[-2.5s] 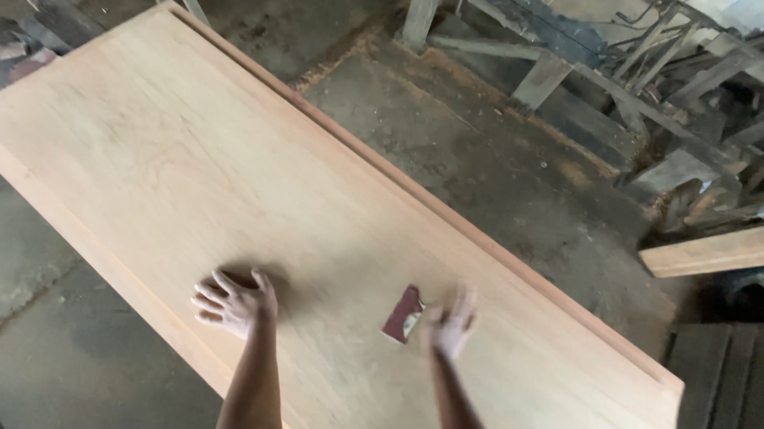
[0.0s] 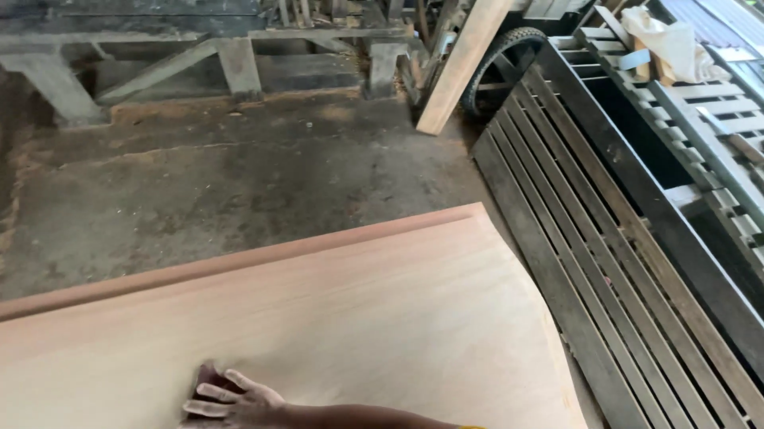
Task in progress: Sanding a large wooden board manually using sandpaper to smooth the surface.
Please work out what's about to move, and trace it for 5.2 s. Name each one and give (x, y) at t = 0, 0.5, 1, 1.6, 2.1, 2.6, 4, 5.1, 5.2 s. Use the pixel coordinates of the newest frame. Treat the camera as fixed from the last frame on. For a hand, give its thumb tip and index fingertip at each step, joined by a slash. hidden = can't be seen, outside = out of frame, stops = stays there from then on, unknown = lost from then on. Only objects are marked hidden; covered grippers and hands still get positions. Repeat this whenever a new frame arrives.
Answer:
small maroon sandpaper piece: (210, 387) (251, 382) (278, 385) (274, 407) (298, 412) (295, 425) outside (186, 414) (205, 419)
right hand: outside/(189, 423) outside/(225, 420) outside/(252, 422) outside outside outside outside outside outside

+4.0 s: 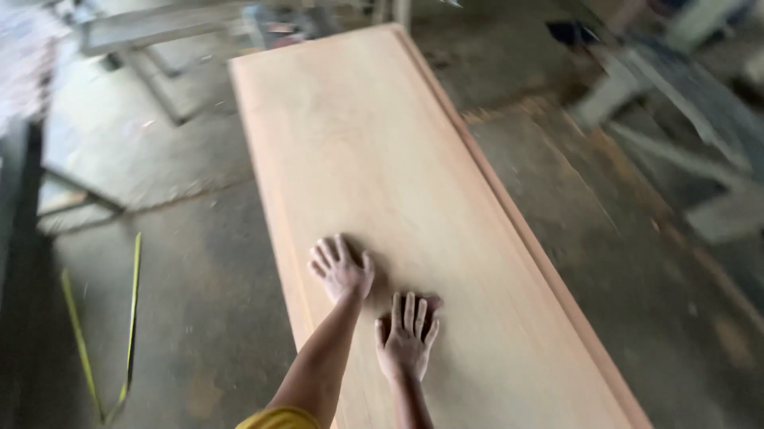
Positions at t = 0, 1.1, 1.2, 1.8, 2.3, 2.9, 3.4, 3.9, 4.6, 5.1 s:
small maroon sandpaper piece: (414, 312) (430, 295) (429, 311) (413, 302) (390, 297) (393, 293) (378, 232) (420, 218) (468, 199) (461, 175)
left hand: (366, 252)/(335, 235) (294, 276)/(269, 292) (294, 277)/(273, 295) (295, 281)/(274, 298) (297, 277)/(274, 293) (393, 328)/(370, 288) (423, 241)/(386, 224) (438, 247)/(436, 212) (489, 220)/(477, 191) (486, 201)/(478, 172)
right hand: (380, 322)/(398, 294) (395, 303)/(409, 278) (395, 322)/(407, 297) (378, 320)/(390, 293) (351, 315)/(367, 286) (466, 394)/(492, 374) (463, 384)/(492, 367) stops

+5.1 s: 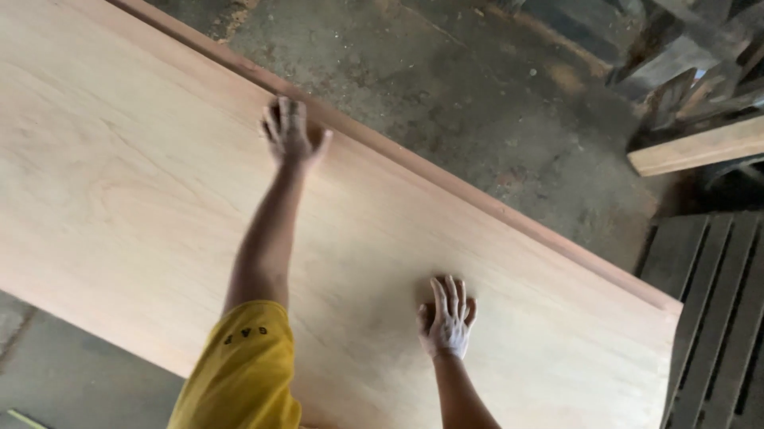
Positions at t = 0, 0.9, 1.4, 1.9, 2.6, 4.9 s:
small maroon sandpaper piece: (284, 118) (329, 145) (338, 142) (381, 193) (326, 181) (295, 179)
left hand: (329, 130)/(299, 101) (365, 158)/(341, 127) (377, 155)/(359, 129) (411, 221)/(406, 188) (370, 196)/(334, 162) (340, 198)/(314, 167)
right hand: (422, 306)/(435, 279) (422, 306)/(433, 276) (423, 304)/(434, 278) (422, 304)/(435, 277) (423, 304)/(436, 278) (495, 306)/(513, 316)

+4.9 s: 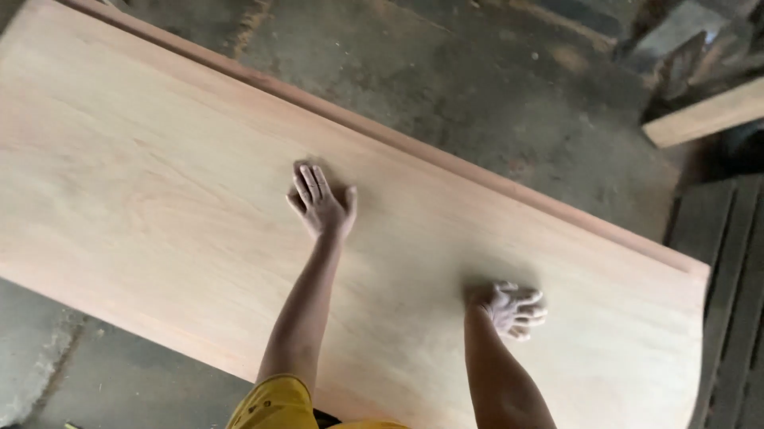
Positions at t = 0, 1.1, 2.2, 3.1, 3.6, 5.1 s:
small maroon sandpaper piece: (308, 182) (448, 221) (464, 208) (457, 233) (416, 207) (438, 225)
left hand: (352, 195)/(325, 167) (286, 228)/(247, 223) (259, 235)/(220, 235) stops
right hand: (514, 287)/(533, 296) (516, 287)/(538, 294) (442, 205)/(468, 186) (445, 249)/(459, 228) (418, 202)/(434, 187) (418, 233)/(424, 207)

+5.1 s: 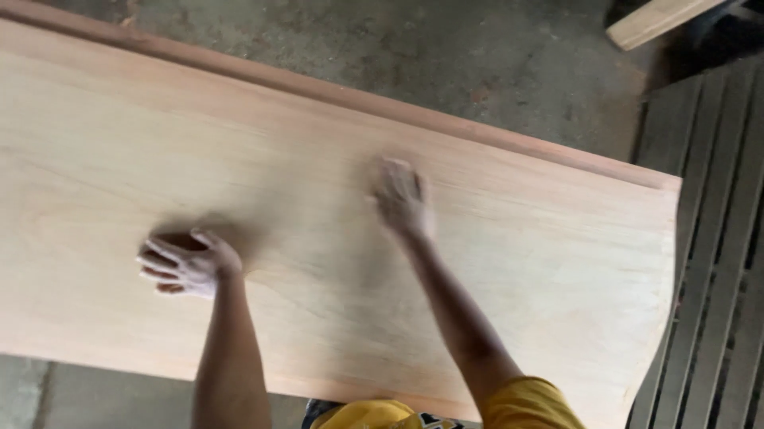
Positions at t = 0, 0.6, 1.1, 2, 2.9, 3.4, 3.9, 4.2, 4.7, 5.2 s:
small maroon sandpaper piece: (395, 180) (325, 210) (318, 225) (394, 220) (322, 243) (265, 241) (261, 238) (340, 249) (276, 219) (278, 224)
left hand: (196, 234)/(148, 242) (192, 231)/(144, 240) (198, 238)/(152, 245) (195, 234)/(148, 243) (196, 237)/(148, 246) (194, 234)/(148, 245) (212, 232)/(173, 230) (323, 237)/(297, 207) (168, 246)/(122, 255) (167, 244)/(121, 251)
right hand: (374, 194)/(376, 164) (299, 235)/(292, 204) (299, 250)/(292, 221) (372, 240)/(371, 209) (303, 270)/(299, 235) (270, 240)/(255, 218) (366, 248)/(352, 228) (361, 253)/(351, 228) (265, 252)/(250, 224) (264, 264)/(255, 232)

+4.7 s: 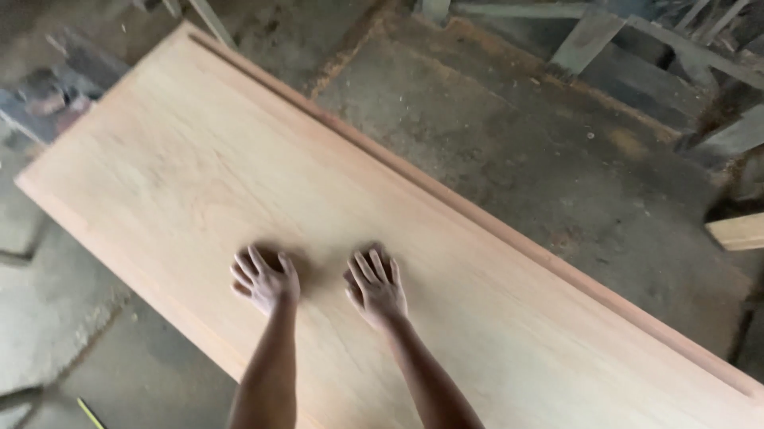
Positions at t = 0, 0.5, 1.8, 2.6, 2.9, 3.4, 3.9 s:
small maroon sandpaper piece: (369, 267) (366, 272) (372, 295) (411, 348) (377, 304) (375, 299) (379, 296)
right hand: (350, 289)/(351, 262) (342, 299)/(349, 270) (350, 316)/(357, 288) (381, 368)/(391, 337) (353, 333)/(361, 301) (355, 326)/(360, 296) (354, 321)/(363, 291)

